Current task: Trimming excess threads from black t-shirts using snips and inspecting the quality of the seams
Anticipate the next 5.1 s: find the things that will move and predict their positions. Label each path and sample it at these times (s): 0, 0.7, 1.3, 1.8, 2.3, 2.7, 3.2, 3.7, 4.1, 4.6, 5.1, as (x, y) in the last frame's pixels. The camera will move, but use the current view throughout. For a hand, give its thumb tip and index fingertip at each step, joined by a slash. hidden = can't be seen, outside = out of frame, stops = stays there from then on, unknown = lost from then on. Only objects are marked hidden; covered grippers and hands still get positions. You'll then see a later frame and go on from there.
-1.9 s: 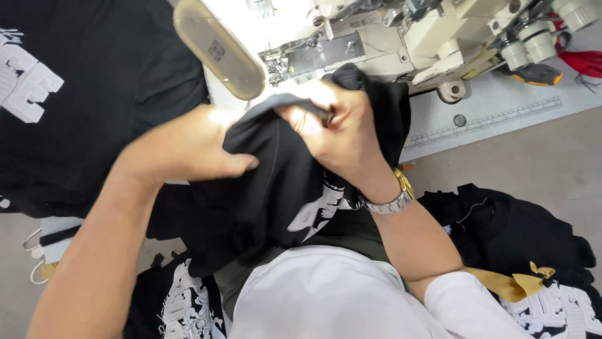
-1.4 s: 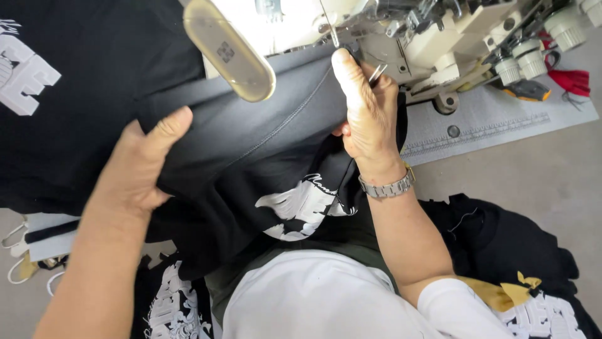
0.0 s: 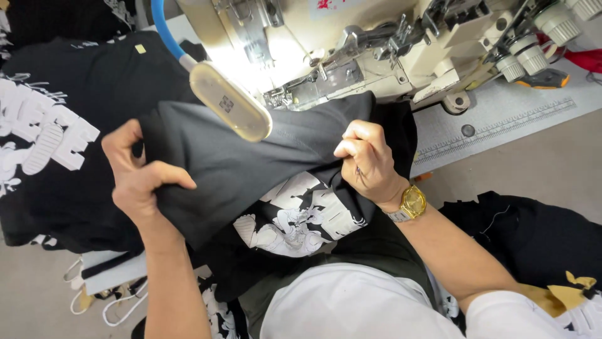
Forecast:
black t-shirt with white print: (273, 179) (256, 191) (252, 245) (258, 226) (259, 206) (273, 199) (270, 208) (267, 198) (252, 191) (244, 193) (239, 187)
blue-handled thread snips: (360, 174) (328, 153) (314, 198) (298, 181) (321, 154) (340, 131) (326, 125) (311, 118) (323, 209) (364, 179) hidden
left hand: (182, 153)/(198, 174) (125, 180)/(115, 136) (178, 214)/(175, 199) (236, 204)/(236, 187) (225, 160)/(211, 114) (228, 148)/(233, 154) (271, 151)/(275, 137) (263, 135)/(250, 140) (216, 97)/(228, 126) (122, 96)/(162, 97) (98, 88)/(128, 75)
right hand: (357, 141)/(342, 149) (325, 137)/(307, 135) (291, 207)/(291, 201) (281, 194)/(272, 178) (282, 143)/(268, 138) (317, 146)/(339, 151) (307, 155)/(317, 149) (299, 122)/(306, 112) (300, 205)/(310, 205) (352, 142)/(354, 157) (343, 137)/(335, 146)

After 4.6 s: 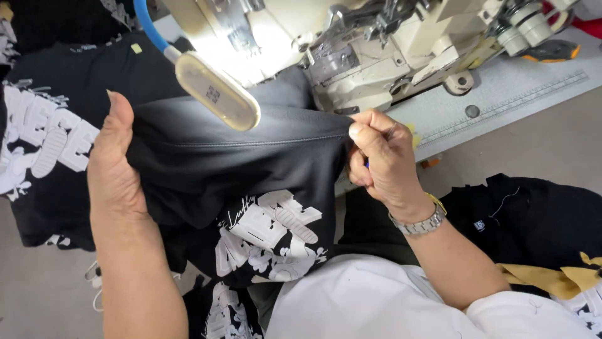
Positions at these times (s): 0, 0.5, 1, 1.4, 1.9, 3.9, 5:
black t-shirt with white print: (245, 184) (242, 177) (222, 179) (181, 259) (271, 202) (142, 252) outside
blue-handled thread snips: (367, 165) hidden hidden hidden (358, 173) (216, 222) (243, 244)
left hand: (116, 91)/(157, 91) (90, 84)/(121, 70) (60, 99)/(112, 78) (58, 228)/(88, 217) (156, 159)/(187, 174) (151, 314)/(175, 289) outside
right hand: (352, 127)/(356, 142) (342, 122)/(334, 132) (314, 131)/(320, 143) (302, 222)/(281, 236) (357, 145)/(352, 149) (175, 208)/(199, 211) (186, 298)/(186, 299)

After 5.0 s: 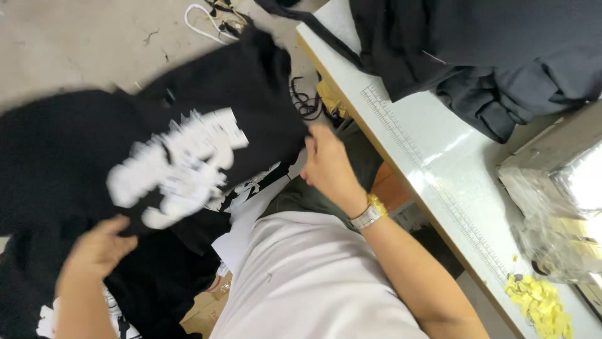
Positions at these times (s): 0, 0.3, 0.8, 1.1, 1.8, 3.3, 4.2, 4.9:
black t-shirt with white print: (160, 155) (308, 138) stops
black t-shirt with white print: (489, 42) (489, 42) (489, 42) (471, 3) (460, 18) (446, 41) (308, 144) (417, 223)
blue-handled thread snips: (436, 219) (414, 212) (521, 266) (524, 272) (491, 242) (578, 239) hidden outside
right hand: (311, 140)/(312, 142) (397, 202)/(400, 170) (522, 250)/(518, 239) (528, 254)/(527, 244) (487, 220)/(486, 203) (579, 204)/(589, 211) (558, 307)/(601, 268) (598, 300)/outside

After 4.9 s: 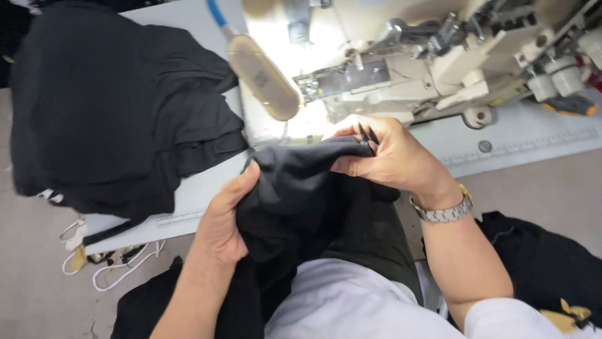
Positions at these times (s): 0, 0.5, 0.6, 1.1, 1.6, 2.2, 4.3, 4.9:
black t-shirt with white print: (292, 217) (293, 195) (292, 195) (291, 205) (299, 203) (291, 205) (189, 288) (211, 208)
blue-handled thread snips: (369, 140) (382, 148) (383, 154) (386, 182) (370, 151) (372, 151) (96, 178) (287, 178)
left hand: (245, 167)/(255, 160) (243, 155)/(260, 130) (238, 131)/(258, 123) (273, 133)/(279, 128) (280, 151)/(288, 144) (269, 141)/(266, 128) (129, 278)/(126, 252) (185, 190)/(186, 152)
right hand: (330, 164)/(329, 139) (367, 145)/(354, 123) (374, 145)/(352, 134) (377, 160)/(359, 152) (337, 153)/(349, 120) (337, 153)/(338, 141) (28, 217)/(87, 216) (267, 188)/(272, 191)

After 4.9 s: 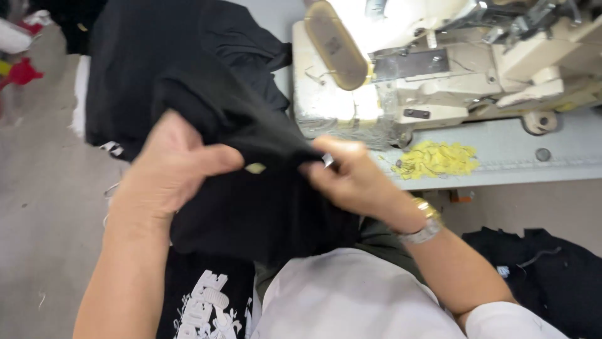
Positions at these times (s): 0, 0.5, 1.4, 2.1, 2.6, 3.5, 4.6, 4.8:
black t-shirt with white print: (254, 179) (347, 160) (352, 167) (351, 170) (356, 171) (356, 168) (344, 161) (341, 160)
blue-handled thread snips: (328, 161) (451, 101) (381, 159) (398, 157) (396, 162) (476, 143) (388, 123) (382, 118)
small yellow sticker: (255, 169) (347, 111) hidden (367, 125) (374, 125) (472, 138) hidden hidden
left hand: (234, 157)/(238, 123) (331, 103)/(334, 96) (350, 135)/(348, 133) (352, 138)/(338, 125) (358, 146)/(342, 130) (330, 127)/(325, 109) (338, 98)/(330, 90) (336, 97)/(331, 89)
right hand: (307, 169)/(312, 172) (414, 97)/(419, 93) (372, 131)/(373, 126) (380, 132)/(380, 137) (382, 133)/(380, 139) (473, 122)/(467, 125) (364, 122)/(390, 138) (362, 117)/(356, 104)

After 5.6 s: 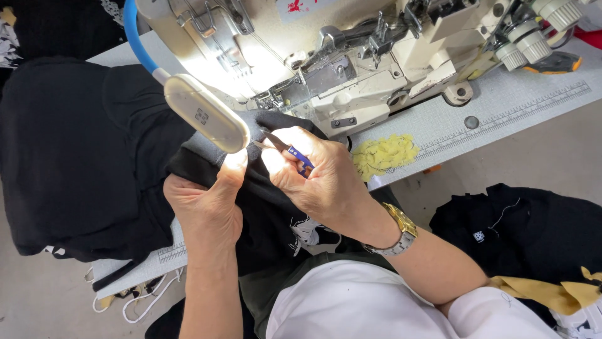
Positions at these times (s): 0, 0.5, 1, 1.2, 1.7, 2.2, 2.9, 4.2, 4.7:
black t-shirt with white print: (268, 207) (271, 207) (269, 202) (270, 207) (270, 208) (266, 203) (278, 193) (269, 186) (273, 185)
blue-handled thread snips: (290, 153) (293, 154) (298, 147) (286, 154) (287, 158) (298, 145) (325, 130) (418, 131) (418, 131)
left hand: (244, 149)/(231, 140) (245, 153)/(231, 142) (237, 150)/(225, 136) (241, 153)/(226, 153) (242, 155)/(229, 148) (248, 149)/(230, 135) (232, 148)/(217, 125) (196, 125)/(197, 120) (190, 129)/(196, 126)
right hand: (269, 159)/(272, 157) (271, 156)/(301, 169) (276, 148)/(308, 162) (268, 165)/(289, 162) (266, 159)/(274, 160) (277, 147)/(282, 131) (333, 138)/(323, 127) (322, 117)/(329, 140) (347, 107)/(343, 123)

